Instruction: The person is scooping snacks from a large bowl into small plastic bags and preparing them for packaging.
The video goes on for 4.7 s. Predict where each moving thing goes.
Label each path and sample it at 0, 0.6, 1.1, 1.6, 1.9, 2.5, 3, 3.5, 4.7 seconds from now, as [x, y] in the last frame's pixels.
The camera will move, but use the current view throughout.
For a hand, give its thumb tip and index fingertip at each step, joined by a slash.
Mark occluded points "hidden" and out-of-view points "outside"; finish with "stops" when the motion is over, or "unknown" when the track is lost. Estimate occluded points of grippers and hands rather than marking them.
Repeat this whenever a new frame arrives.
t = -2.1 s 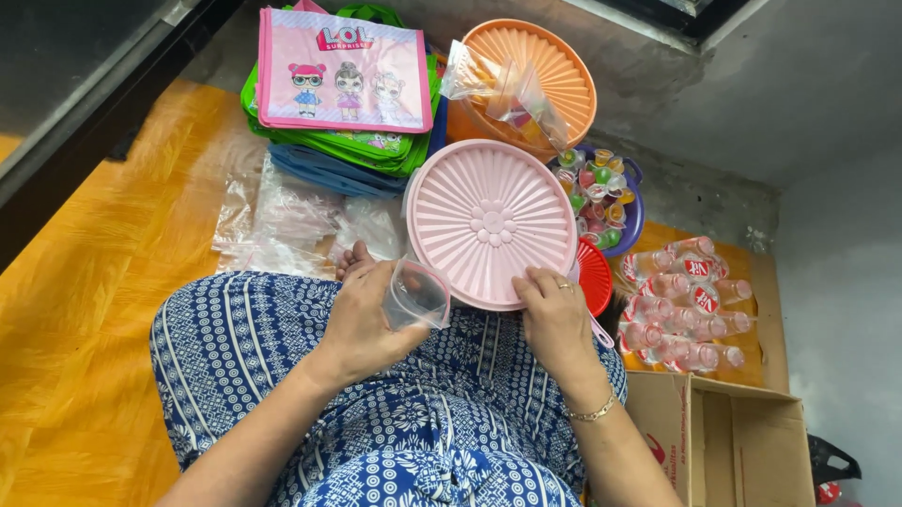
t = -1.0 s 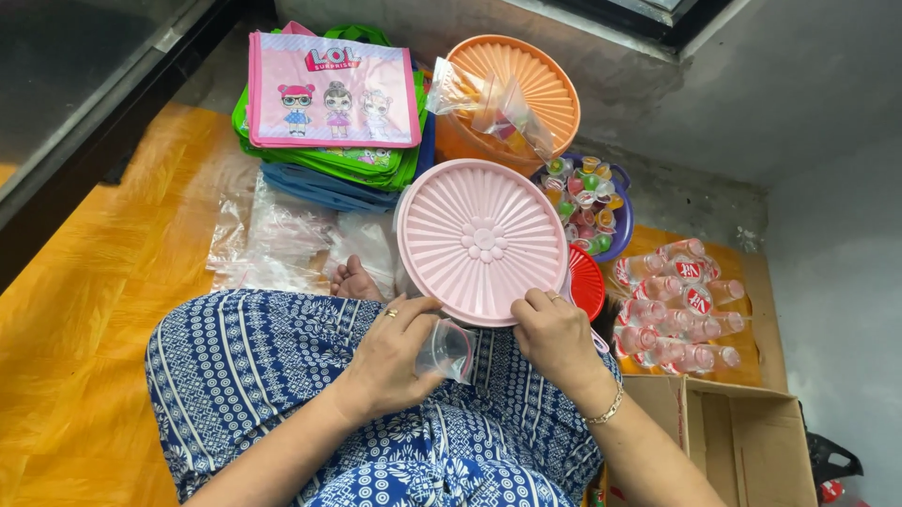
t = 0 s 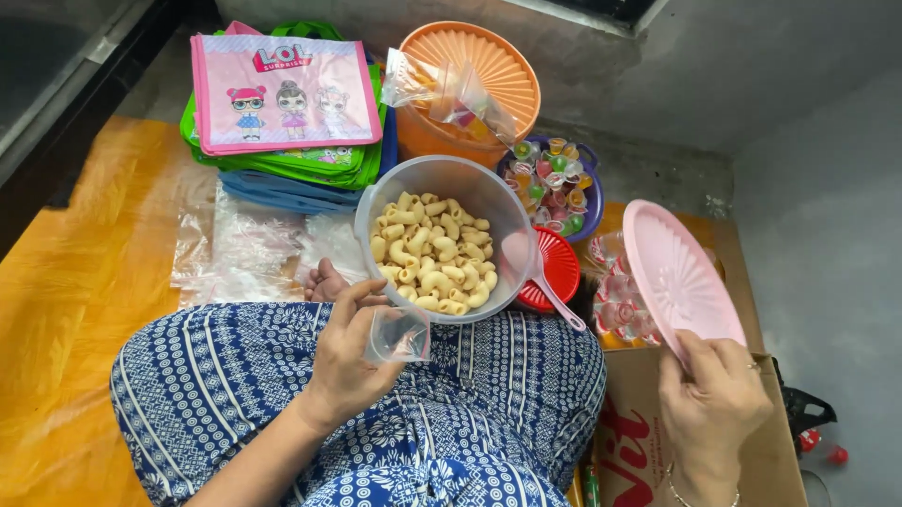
round pink lid: [684, 282] [695, 373] [618, 333] [593, 343] [570, 346] stops
small clear zip bag: [399, 337] [403, 336] [407, 337] [409, 337] [410, 343] [399, 330] [390, 319] [355, 298] [446, 251]
pink plastic rice spoon: [541, 282] [541, 282] [541, 282] [541, 282] [558, 252] [593, 212] [471, 234] [423, 272] [488, 203]
left hand: [413, 343]/[399, 314] [418, 345]/[406, 319] [423, 350]/[413, 322] [423, 349]/[417, 323] [423, 355]/[414, 328] [414, 335]/[404, 320] [402, 325]/[386, 301] [391, 322]/[332, 259] [464, 281]/[438, 207]
right hand: [677, 344]/[678, 334] [625, 377]/[642, 371] [565, 371]/[563, 369] [522, 380]/[546, 368] [539, 266]/[567, 274] [598, 219]/[590, 229] [511, 232]/[514, 242] [440, 270]/[443, 272] [535, 216]/[528, 226]

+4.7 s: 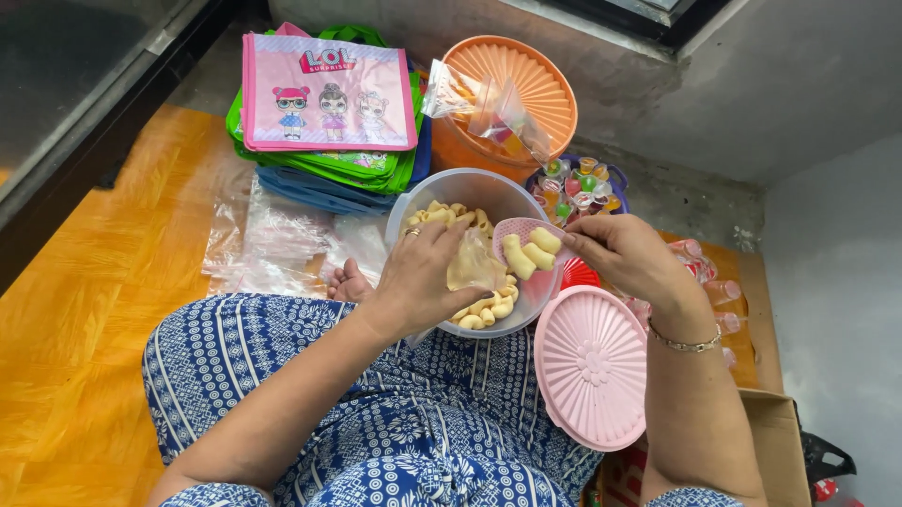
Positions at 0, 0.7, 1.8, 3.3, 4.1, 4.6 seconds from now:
small clear zip bag: [472, 263] [489, 239] [509, 262] [427, 257] [418, 257] [465, 257]
pink plastic rice spoon: [547, 239] [560, 204] [590, 230] [487, 225] [492, 246] [552, 242]
left hand: [488, 295]/[468, 220] [513, 268]/[484, 207] [494, 279]/[506, 260] [432, 286]/[407, 216] [429, 289]/[395, 219] [469, 286]/[454, 217]
right hand: [564, 237]/[556, 245] [571, 210]/[582, 201] [562, 255]/[573, 247] [508, 238]/[506, 237] [510, 249]/[502, 255] [574, 250]/[560, 252]

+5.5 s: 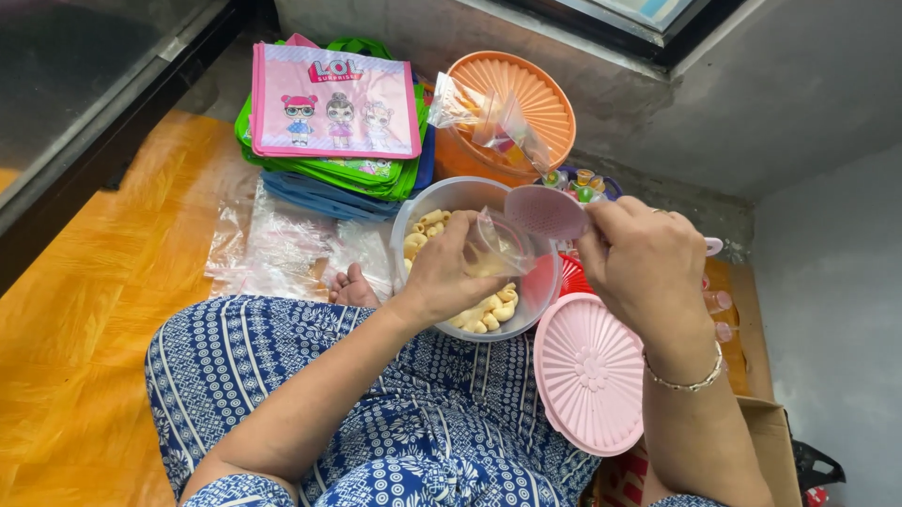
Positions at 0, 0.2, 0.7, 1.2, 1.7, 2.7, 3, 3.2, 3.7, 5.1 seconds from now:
small clear zip bag: [493, 251] [469, 238] [417, 232] [418, 240] [414, 246] [486, 276] [498, 275] [500, 259] [505, 297] [506, 314]
pink plastic rice spoon: [567, 218] [547, 222] [482, 257] [464, 273] [470, 274] [573, 245] [553, 237] [553, 211] [549, 233] [553, 257]
left hand: [515, 277]/[488, 224] [495, 256]/[458, 200] [443, 245]/[406, 192] [446, 257]/[409, 201] [440, 261]/[404, 209] [503, 294]/[478, 238] [524, 291]/[495, 243] [524, 281]/[489, 234] [541, 291]/[524, 225] [523, 327]/[534, 277]
right hand: [590, 229]/[590, 220] [563, 233]/[564, 231] [491, 255]/[501, 262] [469, 270]/[475, 277] [471, 274]/[466, 270] [597, 248]/[584, 244] [568, 237]/[581, 246] [567, 220]/[577, 218] [549, 261]/[557, 251] [552, 286]/[552, 268]

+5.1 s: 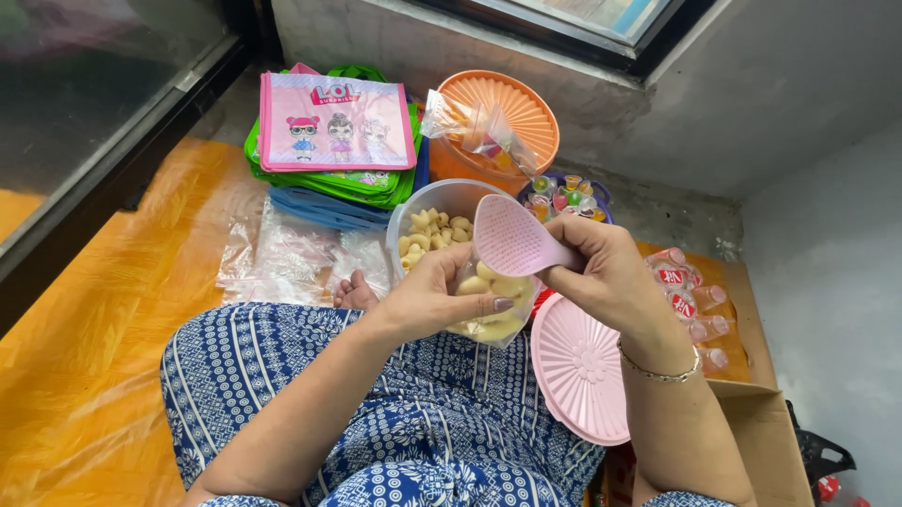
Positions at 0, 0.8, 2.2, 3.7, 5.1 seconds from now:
small clear zip bag: [493, 299] [478, 287] [470, 267] [394, 255] [488, 261]
pink plastic rice spoon: [533, 244] [532, 241] [540, 238] [467, 237] [563, 222]
left hand: [509, 309]/[518, 265] [500, 309]/[491, 250] [481, 307]/[454, 239] [412, 292]/[377, 232] [494, 297]/[473, 245]
right hand: [534, 270]/[532, 254] [527, 264]/[534, 254] [521, 254]/[534, 235] [478, 246]/[467, 246] [583, 230]/[586, 229]

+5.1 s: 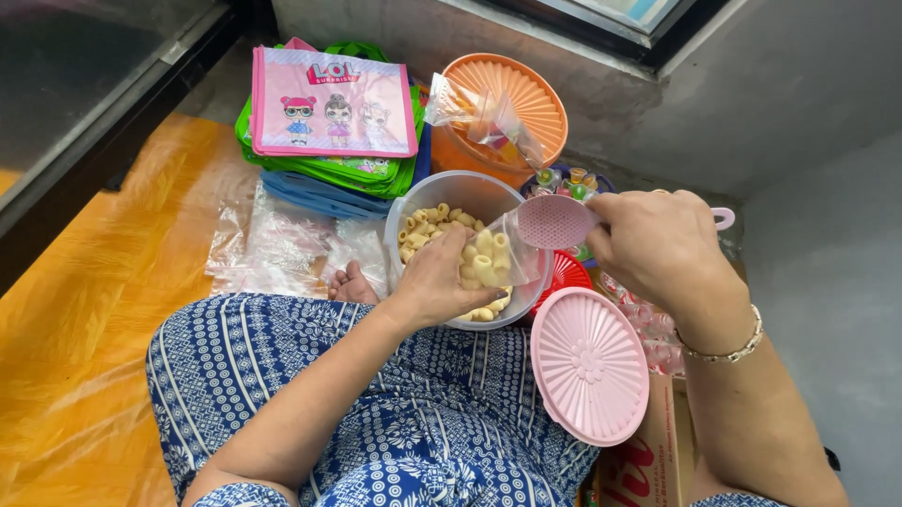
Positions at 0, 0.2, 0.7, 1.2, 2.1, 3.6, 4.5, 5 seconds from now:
small clear zip bag: [493, 259] [495, 259] [468, 238] [428, 240] [409, 241] [462, 304] [485, 295] [490, 307]
pink plastic rice spoon: [575, 223] [571, 224] [506, 261] [480, 272] [476, 286] [559, 241] [571, 246] [568, 271]
left hand: [498, 297]/[478, 242] [504, 296]/[479, 238] [483, 287]/[444, 213] [443, 255]/[431, 217] [434, 251]/[431, 218] [473, 328]/[491, 295] [492, 321]/[508, 280] [506, 330]/[531, 274]
right hand: [596, 233]/[598, 230] [592, 233]/[591, 229] [518, 265]/[520, 266] [482, 271]/[488, 275] [486, 285]/[474, 279] [588, 240]/[563, 247] [599, 249]/[588, 244] [594, 281]/[581, 267]

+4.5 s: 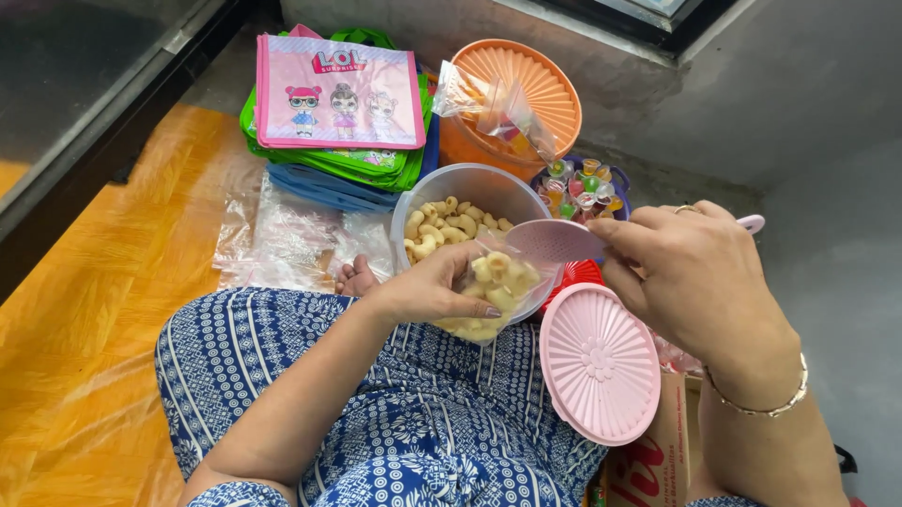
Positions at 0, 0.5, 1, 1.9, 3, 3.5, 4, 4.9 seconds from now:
round pink lid: [600, 363] [600, 363] [600, 363] [600, 363] [610, 372] [519, 273] [479, 236] [475, 233]
small clear zip bag: [490, 289] [495, 302] [482, 294] [464, 268] [411, 264] [390, 285] [404, 309] [426, 312]
pink plastic rice spoon: [581, 239] [577, 266] [632, 230] [539, 299] [682, 295] [619, 223] [573, 201] [456, 230]
left hand: [497, 316]/[514, 273] [511, 326]/[538, 268] [503, 295]/[516, 254] [473, 243]/[474, 214] [416, 238]/[414, 210] [403, 266]/[411, 240] [420, 297]/[426, 273] [439, 319]/[443, 291]
right hand: [610, 243]/[598, 238] [604, 277]/[590, 262] [659, 267]/[650, 230] [552, 334]/[564, 283] [648, 332]/[646, 323] [583, 258]/[589, 254] [545, 236]/[567, 230] [479, 254]/[469, 226]

